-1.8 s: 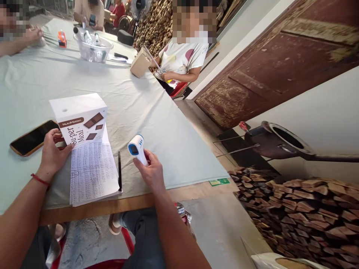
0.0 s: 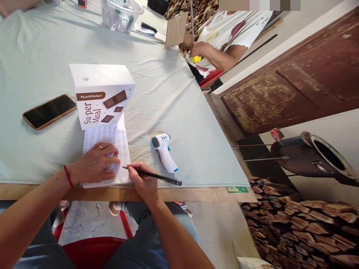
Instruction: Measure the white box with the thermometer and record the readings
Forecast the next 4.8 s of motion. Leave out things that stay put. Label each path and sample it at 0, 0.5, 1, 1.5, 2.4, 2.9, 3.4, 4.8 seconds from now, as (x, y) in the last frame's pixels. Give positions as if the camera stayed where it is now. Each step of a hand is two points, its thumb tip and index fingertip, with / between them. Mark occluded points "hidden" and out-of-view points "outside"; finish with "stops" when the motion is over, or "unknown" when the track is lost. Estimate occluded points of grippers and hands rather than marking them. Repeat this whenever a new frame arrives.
white and blue infrared thermometer: (164, 152) (164, 152) (164, 152) (164, 152) (164, 152) (164, 152) (164, 152) (152, 135)
black pen: (153, 175) (149, 176) (148, 175) (147, 175) (148, 176) (150, 175) (151, 176) (133, 155)
right hand: (130, 168)/(127, 168) (127, 170)/(126, 172) (127, 170)/(125, 173) (126, 170)/(124, 172) (128, 170)/(126, 174) (128, 170)/(127, 173) (129, 170)/(128, 173) (147, 144)/(146, 141)

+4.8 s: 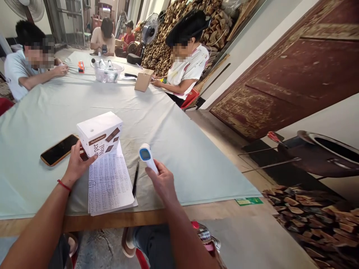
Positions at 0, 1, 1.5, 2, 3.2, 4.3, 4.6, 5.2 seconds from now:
white Super Meal box: hidden (107, 145) (107, 145) (96, 136) (101, 135) stops
white and blue infrared thermometer: (149, 159) (126, 156) (124, 157) (136, 161) (163, 172) stops
black pen: (136, 179) (136, 179) (136, 179) (136, 179) (142, 177) (154, 193) (155, 192) (151, 192)
right hand: (146, 167)/(145, 164) (123, 164)/(121, 167) (121, 166)/(120, 167) (132, 168)/(127, 167) (143, 179)/(134, 168) (138, 188)/(137, 192) (137, 192)/(137, 194) (136, 193)/(135, 197)

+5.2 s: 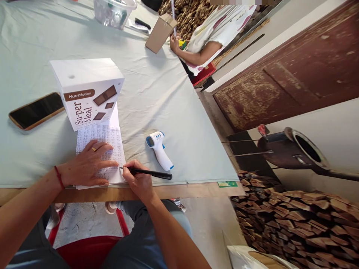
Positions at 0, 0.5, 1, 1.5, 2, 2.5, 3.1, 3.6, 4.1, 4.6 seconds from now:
white Super Meal box: (89, 93) (89, 93) (89, 93) (89, 93) (89, 93) (89, 93) (79, 89) (81, 93) (87, 98) (90, 99)
white and blue infrared thermometer: (159, 150) (159, 150) (159, 150) (159, 150) (159, 150) (159, 150) (150, 138) (130, 123) (115, 131) (116, 131)
black pen: (146, 172) (148, 172) (147, 173) (146, 173) (146, 173) (137, 163) (164, 142) stops
left hand: (109, 181)/(118, 167) (109, 181)/(117, 166) (109, 181)/(117, 166) (109, 182)/(117, 166) (110, 182)/(117, 167) (109, 169)/(110, 160) (81, 121)/(65, 99) (76, 113)/(71, 109) (80, 118)/(76, 111) (83, 121)/(78, 109)
right hand: (125, 168)/(124, 172) (126, 168)/(125, 172) (126, 169)/(126, 172) (127, 169)/(127, 173) (128, 168)/(128, 171) (139, 153)/(130, 142) (144, 145)/(148, 139) (112, 136)/(109, 146) (102, 138)/(100, 140) (102, 139)/(100, 141)

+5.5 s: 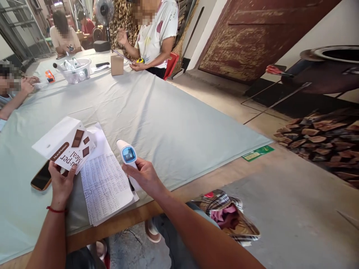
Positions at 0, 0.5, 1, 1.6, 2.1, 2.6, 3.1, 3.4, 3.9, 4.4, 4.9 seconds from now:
white and blue infrared thermometer: (129, 158) (146, 149) (155, 162) stops
black pen: (131, 185) (131, 185) (127, 174) (125, 193) (137, 198) (133, 199) (134, 199) (134, 199) (135, 198) (137, 198) (138, 197)
left hand: (78, 165)/(60, 158) (70, 170)/(46, 163) (105, 184)/(102, 177) (124, 205)/(122, 193) stops
right hand: (121, 166)/(125, 169) (143, 157)/(146, 148) (128, 172)/(129, 163) (135, 183)/(135, 171) (132, 195)/(132, 193) (131, 198)/(131, 202) stops

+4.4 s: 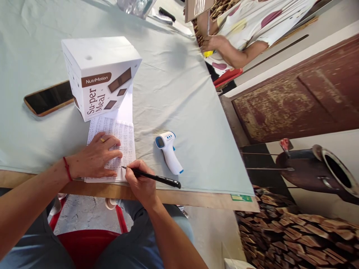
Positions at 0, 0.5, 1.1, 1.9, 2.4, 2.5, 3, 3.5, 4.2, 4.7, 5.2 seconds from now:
white Super Meal box: (102, 76) (102, 76) (102, 76) (88, 73) (103, 91) (102, 93) (102, 93) (105, 94) (111, 81) stops
white and blue infrared thermometer: (168, 152) (168, 152) (168, 152) (155, 134) (124, 129) (123, 132) (123, 133) (126, 135) (142, 142) (158, 141) (166, 150)
black pen: (152, 176) (153, 176) (149, 172) (134, 138) (134, 138) (134, 138) (134, 138) (134, 138) (134, 138) (134, 138) (125, 154)
left hand: (116, 172)/(118, 160) (116, 172)/(118, 160) (117, 159)/(117, 150) (87, 104)/(70, 85) (92, 107)/(88, 101) (92, 108)/(88, 102) (91, 108)/(89, 99) (91, 110)/(85, 97) (87, 120)/(85, 101) (105, 150)/(111, 143) (104, 147)/(108, 143)
right hand: (130, 169)/(128, 173) (131, 169)/(129, 173) (141, 157)/(134, 151) (148, 142)/(146, 138) (117, 135)/(110, 135) (116, 136)/(109, 136) (116, 137)/(108, 134) (117, 141)/(108, 135) (132, 148)/(122, 141) (153, 146)/(159, 140) (131, 153)/(123, 151)

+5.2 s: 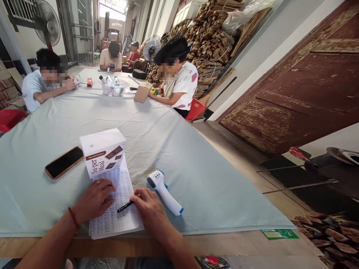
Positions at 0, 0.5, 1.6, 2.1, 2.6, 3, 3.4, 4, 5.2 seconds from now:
black pen: (129, 203) (155, 210) (159, 224) (160, 225) (161, 225) (164, 225) (166, 226) (169, 225) (137, 205)
left hand: (112, 197)/(115, 194) (117, 204)/(120, 197) (125, 224)/(130, 217) (125, 223)/(129, 217) (126, 224)/(130, 217) (126, 224)/(130, 218) (126, 224)/(130, 218) (126, 224)/(130, 217) (104, 170)/(93, 154)
right hand: (137, 200)/(129, 199) (152, 207)/(148, 201) (139, 219)/(140, 224) (139, 220)/(141, 226) (140, 219)/(141, 224) (141, 220)/(142, 225) (141, 219)/(142, 224) (143, 219)/(144, 225) (160, 195)/(162, 182)

